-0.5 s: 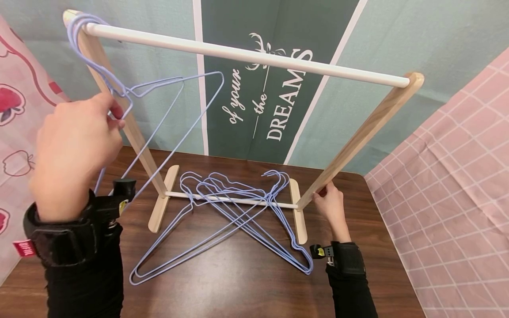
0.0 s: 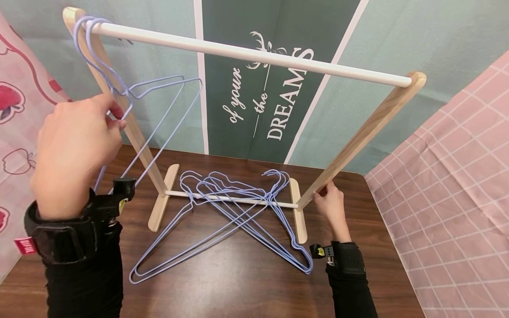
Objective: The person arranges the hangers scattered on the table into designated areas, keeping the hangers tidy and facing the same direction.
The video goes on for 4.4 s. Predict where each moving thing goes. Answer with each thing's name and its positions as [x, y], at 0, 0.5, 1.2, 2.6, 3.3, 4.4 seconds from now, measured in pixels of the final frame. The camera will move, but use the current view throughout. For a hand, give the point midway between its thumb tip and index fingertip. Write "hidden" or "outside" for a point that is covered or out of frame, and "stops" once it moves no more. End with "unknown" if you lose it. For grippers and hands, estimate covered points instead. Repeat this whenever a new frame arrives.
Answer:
left hand: [117, 117] [118, 117] [117, 118] [136, 134] [168, 153] [191, 187]

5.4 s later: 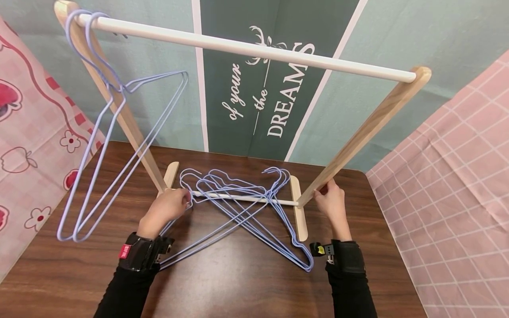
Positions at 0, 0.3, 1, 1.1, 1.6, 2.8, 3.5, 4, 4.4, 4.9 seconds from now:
left hand: [189, 204] [187, 207] [187, 211] stops

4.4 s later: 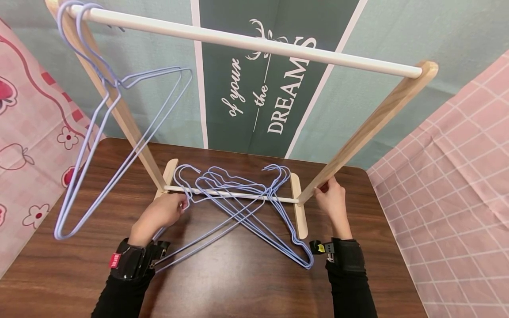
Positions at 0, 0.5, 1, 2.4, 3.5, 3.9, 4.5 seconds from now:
lavender wire hanger: [192, 222] [193, 221] [192, 220] [184, 210] [179, 202] [177, 197] [173, 187]
left hand: [183, 212] [185, 212] [185, 212] [177, 204] [171, 194] [169, 187] [165, 177]

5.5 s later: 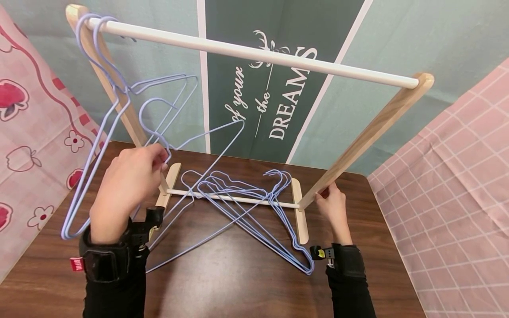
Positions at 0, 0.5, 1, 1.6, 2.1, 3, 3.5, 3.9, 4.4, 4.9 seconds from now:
lavender wire hanger: [174, 173] [171, 165] [168, 158] [165, 147] [160, 139] [156, 123] [155, 117] [153, 121] [150, 126] [147, 130]
left hand: [165, 163] [161, 155] [157, 148] [152, 137] [144, 129] [138, 111] [139, 106] unknown

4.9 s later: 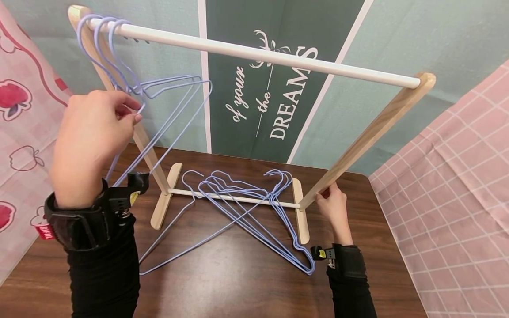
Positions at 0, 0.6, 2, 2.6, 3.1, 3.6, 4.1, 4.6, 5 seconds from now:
left hand: [140, 108] [138, 109] [152, 124] [173, 143] [179, 158] [183, 171] [186, 184] [187, 194] [188, 200]

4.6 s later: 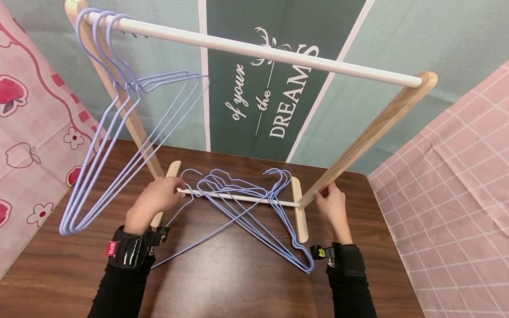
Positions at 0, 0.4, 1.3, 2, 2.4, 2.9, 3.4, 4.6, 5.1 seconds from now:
left hand: [186, 193] [187, 198] [188, 204] [189, 206] stops

